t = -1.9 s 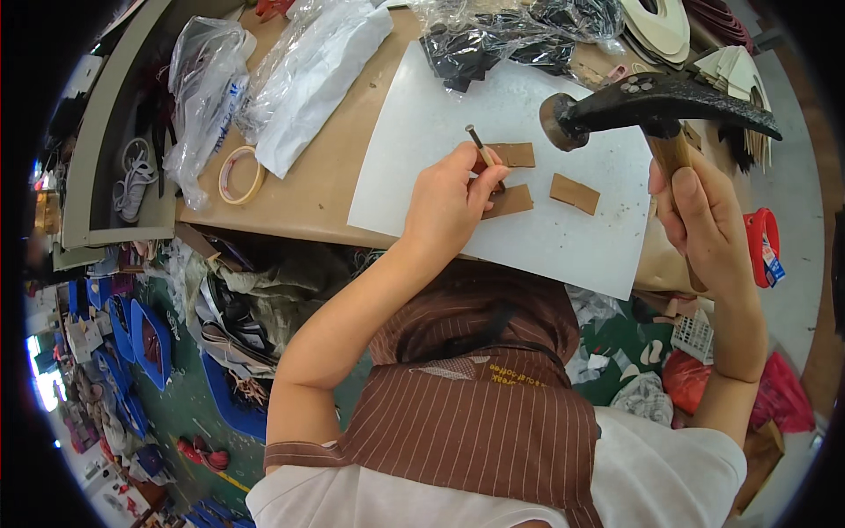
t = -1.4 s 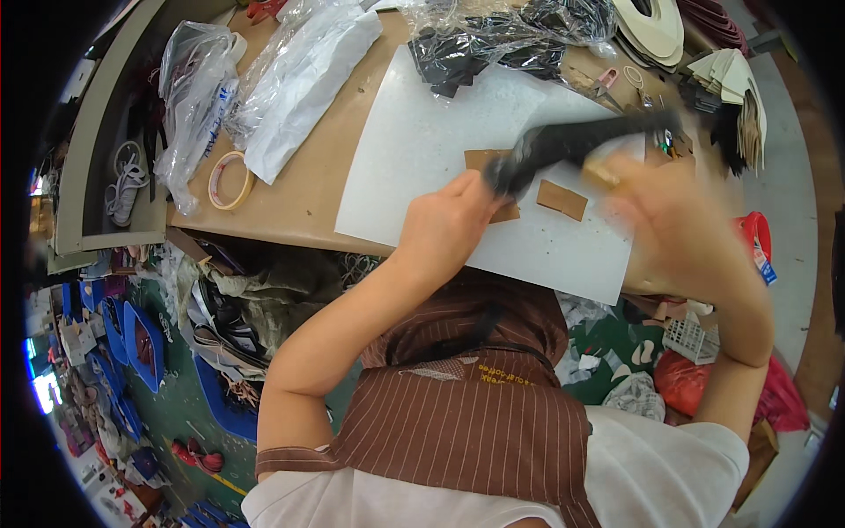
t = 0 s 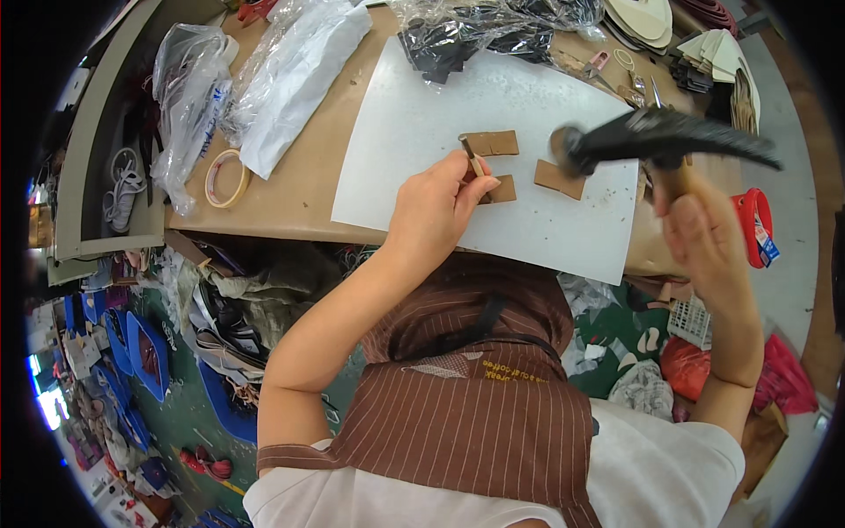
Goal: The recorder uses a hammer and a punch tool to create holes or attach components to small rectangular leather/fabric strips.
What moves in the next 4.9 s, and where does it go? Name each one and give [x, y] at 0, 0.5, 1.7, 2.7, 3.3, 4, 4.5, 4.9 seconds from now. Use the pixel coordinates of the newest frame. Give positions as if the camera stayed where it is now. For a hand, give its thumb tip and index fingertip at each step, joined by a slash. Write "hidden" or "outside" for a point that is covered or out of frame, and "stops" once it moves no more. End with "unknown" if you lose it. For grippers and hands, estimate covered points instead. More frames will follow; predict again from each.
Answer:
hammer with black head and wooden handle: [669, 165] hidden [659, 157] [807, 190] [726, 196] [795, 283] [708, 220] [707, 232]
metal punch tool: [473, 158] [495, 174] hidden [557, 140] [545, 122] [557, 156] [549, 144] [557, 159]
left hand: [492, 182]/[473, 180] [500, 192]/[482, 187] [562, 161]/[552, 155] [563, 159]/[553, 156] [567, 142]/[550, 146] [555, 176]/[546, 170] [559, 166]/[543, 161] [562, 181]/[545, 175]

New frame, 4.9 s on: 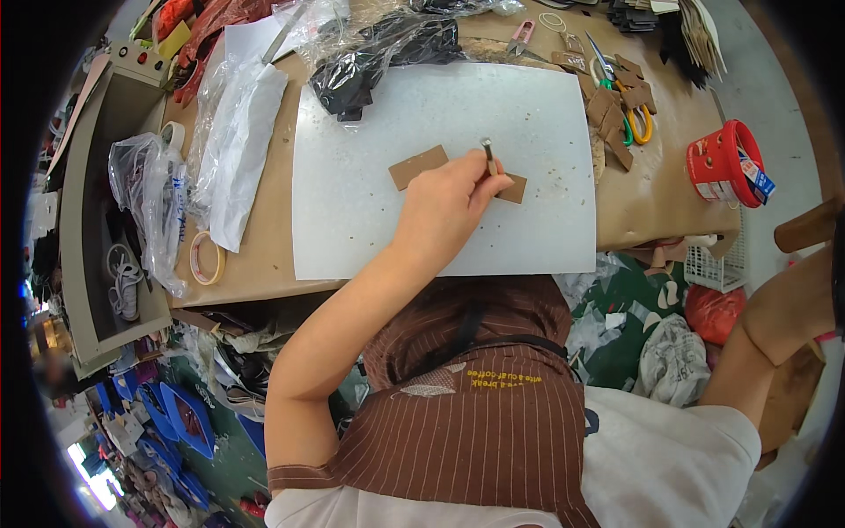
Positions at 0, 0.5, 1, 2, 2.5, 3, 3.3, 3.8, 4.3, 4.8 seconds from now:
metal punch tool: [490, 158] hidden hidden [292, 163] [304, 152] [316, 141] [295, 143] [263, 146] [237, 150] [213, 172]
brown leather rectangle: [394, 224] [394, 224] [497, 182] hidden hidden hidden hidden hidden hidden hidden
brown leather rectangle: [417, 166] [417, 166] [513, 160] hidden hidden hidden hidden hidden hidden hidden
brown leather rectangle: [508, 187] [508, 187] [524, 159] hidden hidden hidden hidden hidden hidden hidden
clear plastic bag: [376, 59] [376, 59] [376, 59] [376, 59] [382, 49] [358, 59] [353, 68] [469, 141] [392, 167] [343, 159]
bunch of black fabric strips: [374, 66] [374, 66] [374, 66] [374, 66] [383, 51] [361, 61] [351, 71] [471, 145] [419, 159] [356, 148]
green and yellow scissors: [623, 104] [623, 104] [623, 104] [609, 45] [621, 53] stops
pile of brown leather pieces: [615, 110] [615, 110] [615, 110] [606, 41] [618, 47] stops
left hand: [501, 179]/[481, 178] [408, 133]/[412, 141] [484, 196]/[483, 178] [328, 179]/[296, 138] [368, 102]/[361, 79] [327, 137]/[313, 139] [339, 135]/[322, 146] [408, 126]/[372, 114] [268, 172]/[254, 175] [239, 183]/[229, 200]

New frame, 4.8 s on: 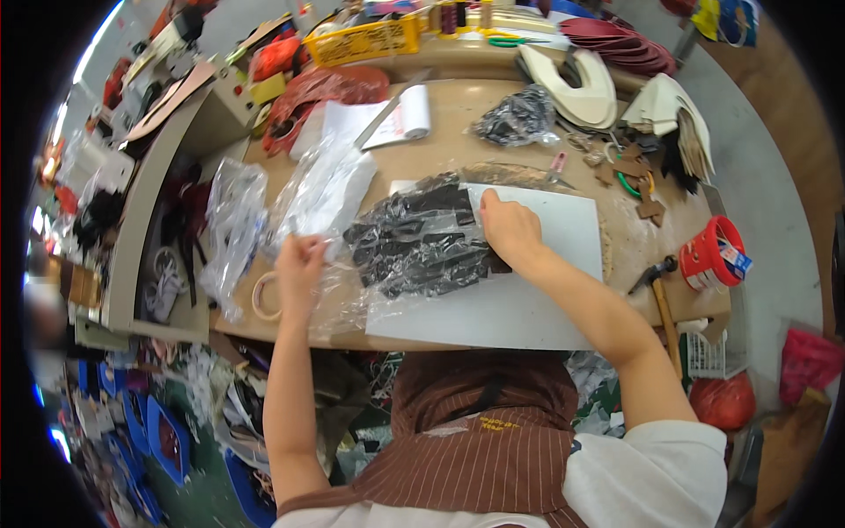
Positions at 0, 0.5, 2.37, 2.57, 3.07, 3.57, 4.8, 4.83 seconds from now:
metal punch tool: [299, 226] [274, 236] [435, 282] [435, 285] [355, 302] [369, 281] [446, 237] [440, 249]
clear plastic bag: [409, 248] [499, 258] hidden [435, 56] [422, 98] stops
white cutting board: [488, 267] [488, 267] [488, 267] [488, 267] [486, 269] [498, 256] [480, 241] [480, 241]
bunch of black fabric strips: [422, 242] [533, 243] [478, 250] [478, 250] [478, 250] [491, 239] [460, 195] [458, 196]
left hand: [321, 243]/[309, 254] [289, 240]/[283, 242] [480, 310]/[436, 294] [455, 317]/[412, 305] [390, 301]/[369, 305] [396, 288]/[381, 292] [438, 262]/[432, 258] [438, 260]/[433, 256]
right hand: [487, 212]/[497, 206] [587, 222]/[594, 220] unknown

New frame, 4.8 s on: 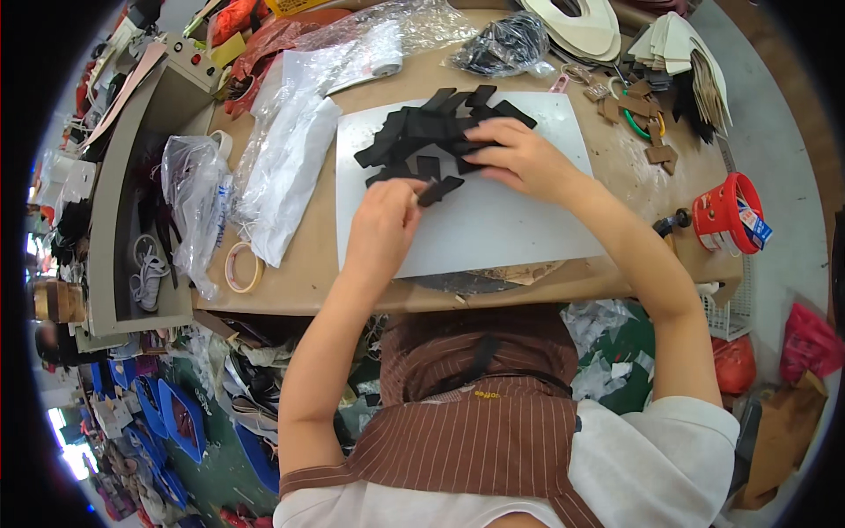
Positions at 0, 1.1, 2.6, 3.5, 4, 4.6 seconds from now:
metal punch tool: [416, 198] [398, 256] [435, 168] [329, 230] [308, 239] [304, 254]
black fabric strip: [441, 190] [417, 239] [418, 239] [418, 239] [418, 239] [412, 236]
black fabric strip: hidden [512, 231] [486, 241] [486, 241] [485, 241] hidden
black fabric strip: hidden [430, 180] [458, 193] [442, 194] stops
black fabric strip: hidden [548, 170] [552, 149] [546, 175] stops
left hand: [414, 211]/[407, 207] [410, 266]/[381, 271] [433, 185]/[415, 195] [371, 233]/[351, 230] [344, 244]/[345, 239] [302, 251]/[314, 237]
right hand: [492, 178]/[471, 158] [534, 244]/[524, 222] [552, 155]/[558, 141] [518, 154]/[510, 142] [484, 237]/[462, 211] [428, 240]/[411, 227]

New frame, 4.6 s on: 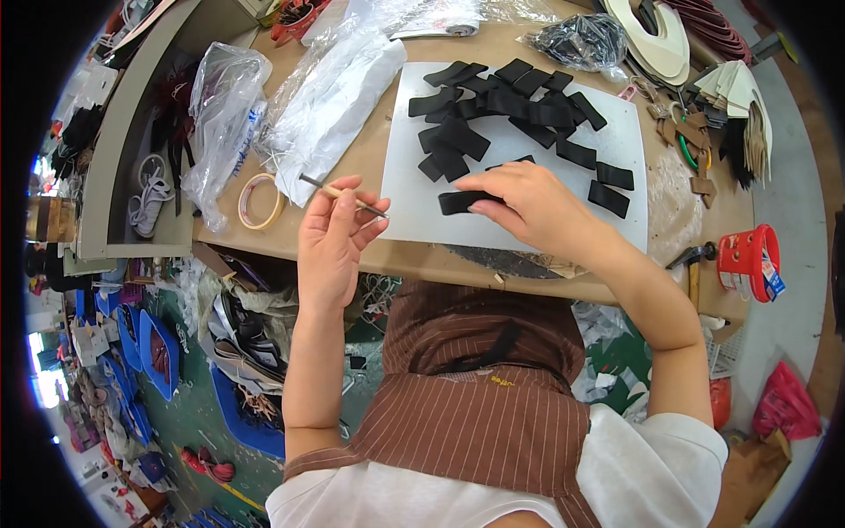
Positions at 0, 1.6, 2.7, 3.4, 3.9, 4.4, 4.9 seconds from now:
hammer with black head and wooden handle: [695, 273] [597, 72] [552, 106] [662, 159] [620, 109] [741, 223] [665, 201]
metal punch tool: [343, 197] [478, 168] [479, 180] [460, 178] [483, 188] [471, 176] [500, 176]
left hand: [343, 193]/[358, 181] [476, 184]/[467, 184] [479, 187]/[469, 186] [469, 193]/[464, 198] [482, 207]/[476, 197] [487, 195]/[474, 196] [523, 189]/[503, 190]
right hand: [481, 210]/[467, 193] [635, 146]/[633, 144] [614, 165]/[590, 134] [679, 182]/[659, 211] unknown

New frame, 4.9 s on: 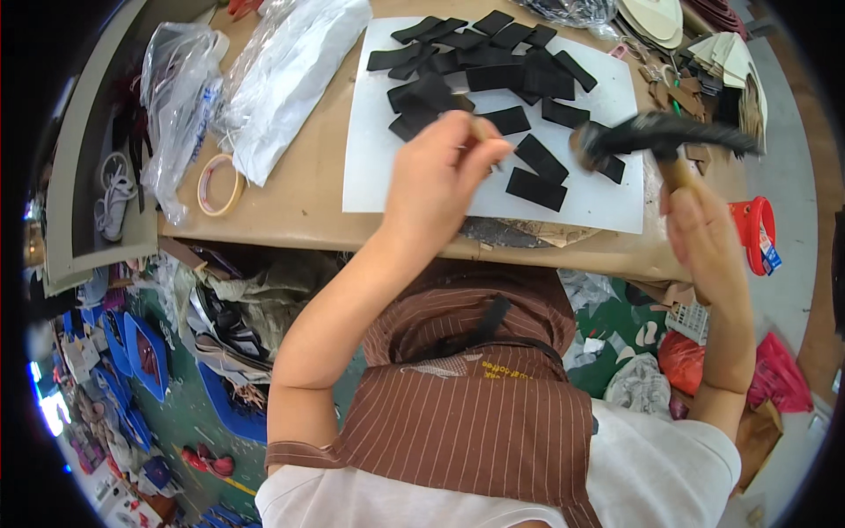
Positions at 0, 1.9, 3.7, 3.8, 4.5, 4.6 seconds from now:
hammer with black head and wooden handle: [669, 161] hidden hidden [783, 277] [613, 191] [614, 190]
metal punch tool: [478, 132] [528, 139] [526, 162] [545, 171] [513, 122] [509, 108]
black fabric strip: [541, 158] [541, 158] [541, 158] [541, 158] [529, 164] [524, 164]
left hand: [504, 146]/[482, 148] [539, 162]/[529, 158] [544, 184]/[531, 176] [542, 192]/[527, 182] [534, 139]/[515, 134] [532, 131]/[518, 128]

